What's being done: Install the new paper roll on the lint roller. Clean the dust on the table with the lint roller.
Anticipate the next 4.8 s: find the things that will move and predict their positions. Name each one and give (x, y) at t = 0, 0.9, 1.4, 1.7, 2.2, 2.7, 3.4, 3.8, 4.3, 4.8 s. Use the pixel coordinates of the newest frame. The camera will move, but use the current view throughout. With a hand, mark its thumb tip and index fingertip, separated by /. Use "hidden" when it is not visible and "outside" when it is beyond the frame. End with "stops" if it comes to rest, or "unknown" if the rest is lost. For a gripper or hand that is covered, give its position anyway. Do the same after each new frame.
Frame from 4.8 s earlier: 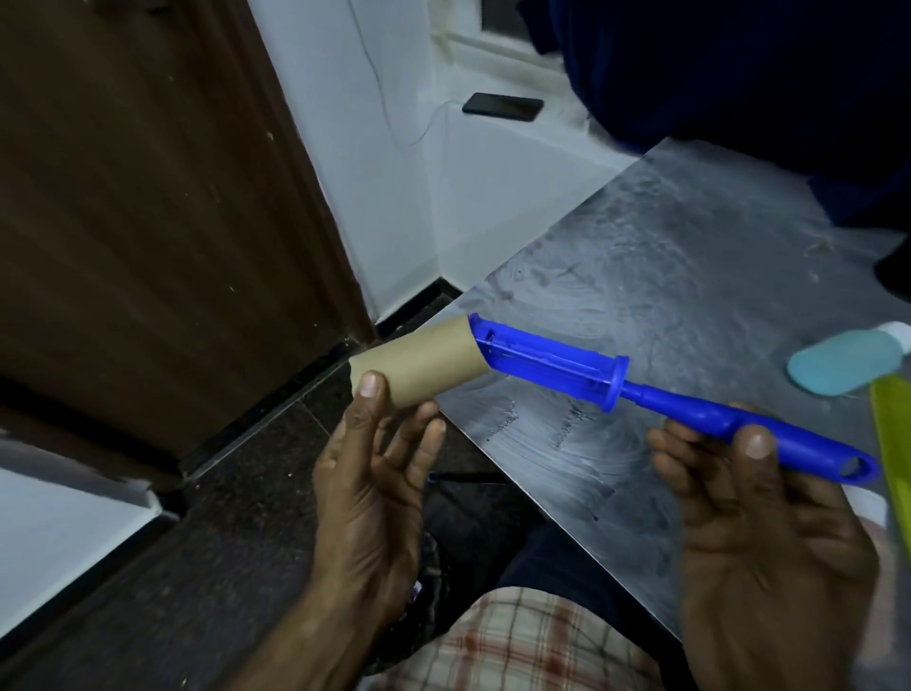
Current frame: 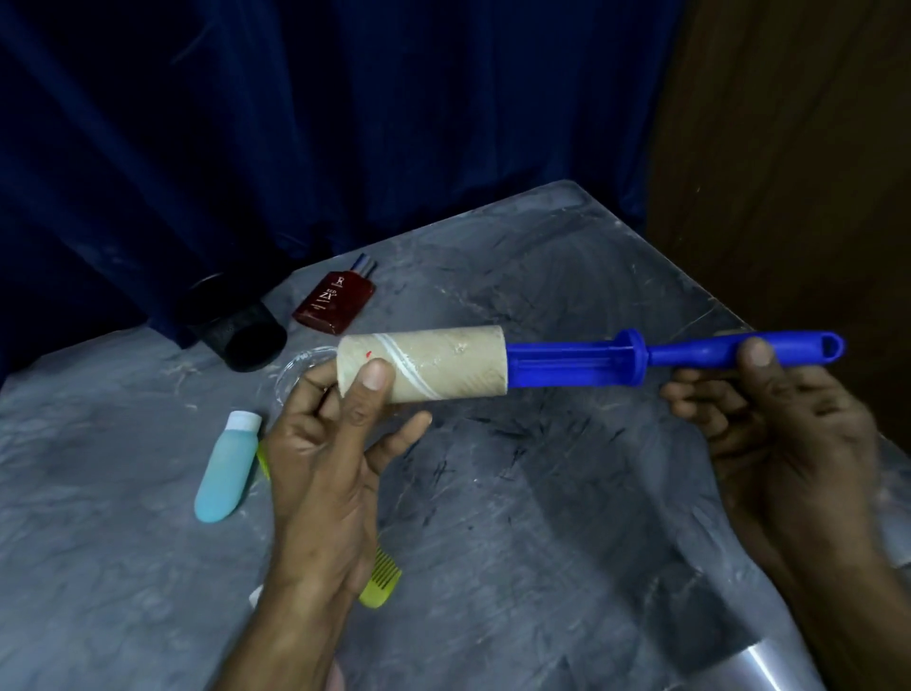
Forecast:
blue lint roller handle: hidden (574, 350) (529, 372) (498, 384) (476, 395) (529, 372) (683, 335) (689, 333) (585, 348) (487, 385)
white-striped paper roll: hidden (460, 370) (456, 350) (443, 350) (437, 346) (497, 318) (655, 283) (665, 282) (553, 299) (448, 339)

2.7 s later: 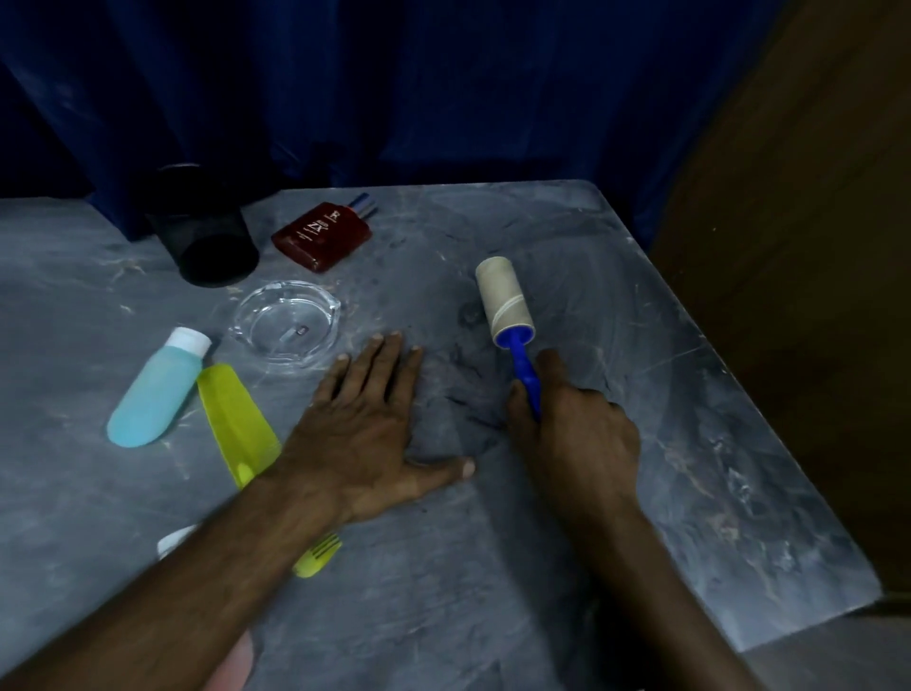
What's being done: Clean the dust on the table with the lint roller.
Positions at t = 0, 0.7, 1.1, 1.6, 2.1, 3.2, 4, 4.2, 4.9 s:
blue lint roller handle: (522, 365) (679, 365) (684, 365) (582, 355) (476, 367) (660, 355) (611, 346) (549, 343) (441, 358)
white-striped paper roll: (504, 301) (666, 307) (675, 309) (563, 297) (448, 308) (647, 302) (598, 291) (534, 288) (409, 299)
right hand: (516, 378)/(535, 348) (671, 380)/(689, 367) (677, 379)/(696, 375) (576, 373)/(591, 353) (472, 385)/(488, 354) (654, 366)/(674, 362) (602, 357)/(624, 342) (541, 357)/(563, 328) (435, 369)/(450, 327)

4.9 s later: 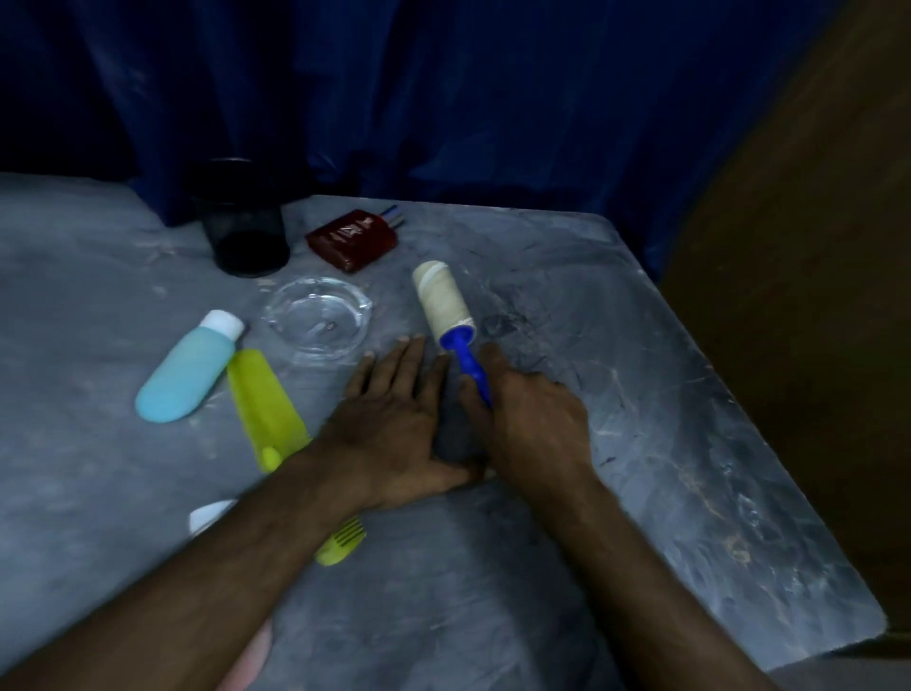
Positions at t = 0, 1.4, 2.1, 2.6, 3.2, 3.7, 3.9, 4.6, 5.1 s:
blue lint roller handle: (468, 362) (692, 370) (526, 344) (461, 349) (535, 335) (682, 357) (700, 363) (530, 330) (447, 332)
white-striped paper roll: (443, 302) (684, 324) (507, 292) (432, 293) (517, 286) (676, 314) (694, 319) (518, 282) (421, 283)
right hand: (463, 371)/(478, 334) (687, 380)/(702, 385) (522, 355)/(537, 344) (458, 361)/(472, 328) (534, 344)/(551, 333) (679, 366)/(693, 380) (697, 373)/(708, 386) (529, 337)/(545, 324) (450, 343)/(463, 326)

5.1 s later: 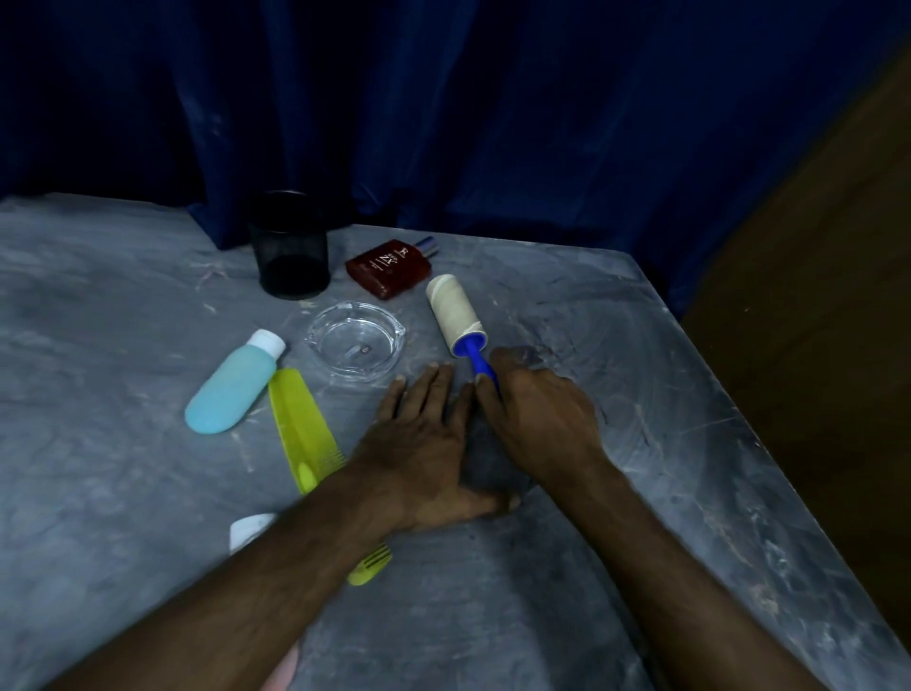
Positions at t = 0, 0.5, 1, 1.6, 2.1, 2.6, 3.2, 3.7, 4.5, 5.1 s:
blue lint roller handle: (478, 362) (528, 358) (683, 386) (699, 392) (551, 359) (483, 359) (517, 354) (662, 378) (685, 390) (544, 371)
white-striped paper roll: (455, 313) (512, 310) (678, 344) (695, 350) (540, 312) (466, 306) (503, 306) (656, 335) (679, 344) (524, 318)
right hand: (481, 372)/(493, 357) (527, 365)/(540, 359) (679, 391)/(690, 408) (693, 403)/(703, 413) (547, 369)/(561, 359) (481, 371)/(497, 356) (517, 365)/(531, 356) (655, 389)/(662, 399) (683, 401)/(690, 418) (542, 385)/(558, 371)

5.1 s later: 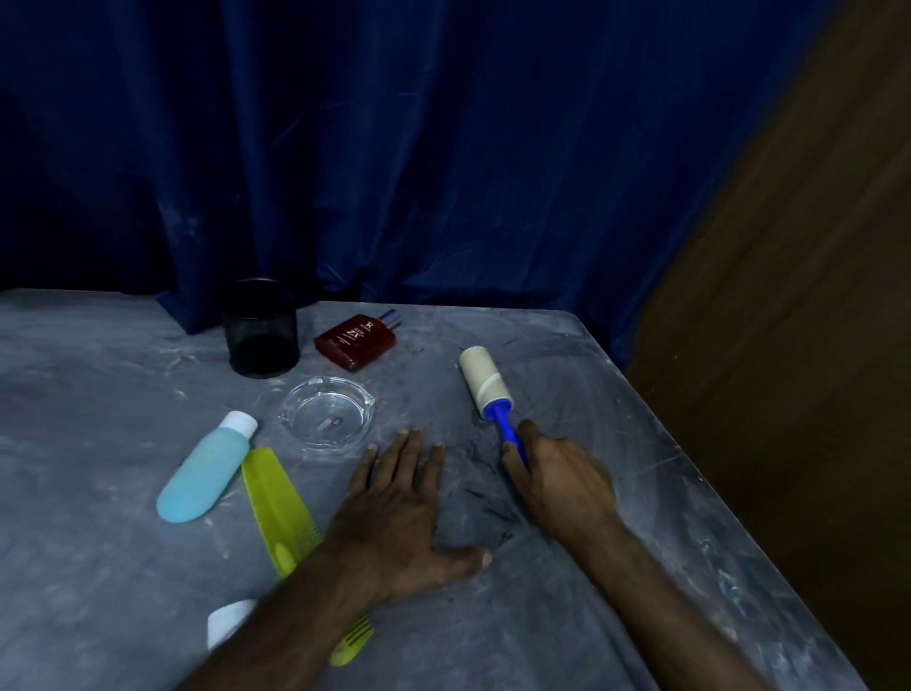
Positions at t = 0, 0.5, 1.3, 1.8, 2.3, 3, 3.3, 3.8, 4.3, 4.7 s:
blue lint roller handle: (505, 427) (459, 443) (581, 473) (676, 511) (648, 499) (499, 475) (491, 472) (611, 471) (720, 500) (672, 482)
white-striped paper roll: (484, 380) (430, 393) (576, 422) (677, 462) (646, 448) (482, 419) (469, 418) (600, 420) (713, 454) (667, 437)
left hand: (489, 548)/(441, 431) (481, 555)/(442, 433) (477, 562)/(442, 442) (481, 565)/(443, 444) (492, 570)/(447, 441) (480, 566)/(444, 442) (476, 565)/(442, 442) (483, 569)/(443, 444) (483, 571)/(446, 442) (489, 566)/(446, 440)
right hand: (505, 441)/(518, 426) (460, 464)/(472, 452) (575, 481)/(587, 503) (667, 520)/(678, 551) (639, 511)/(649, 534) (497, 488)/(513, 466) (492, 487)/(506, 459) (603, 477)/(617, 486) (718, 511)/(728, 533) (669, 492)/(681, 511)

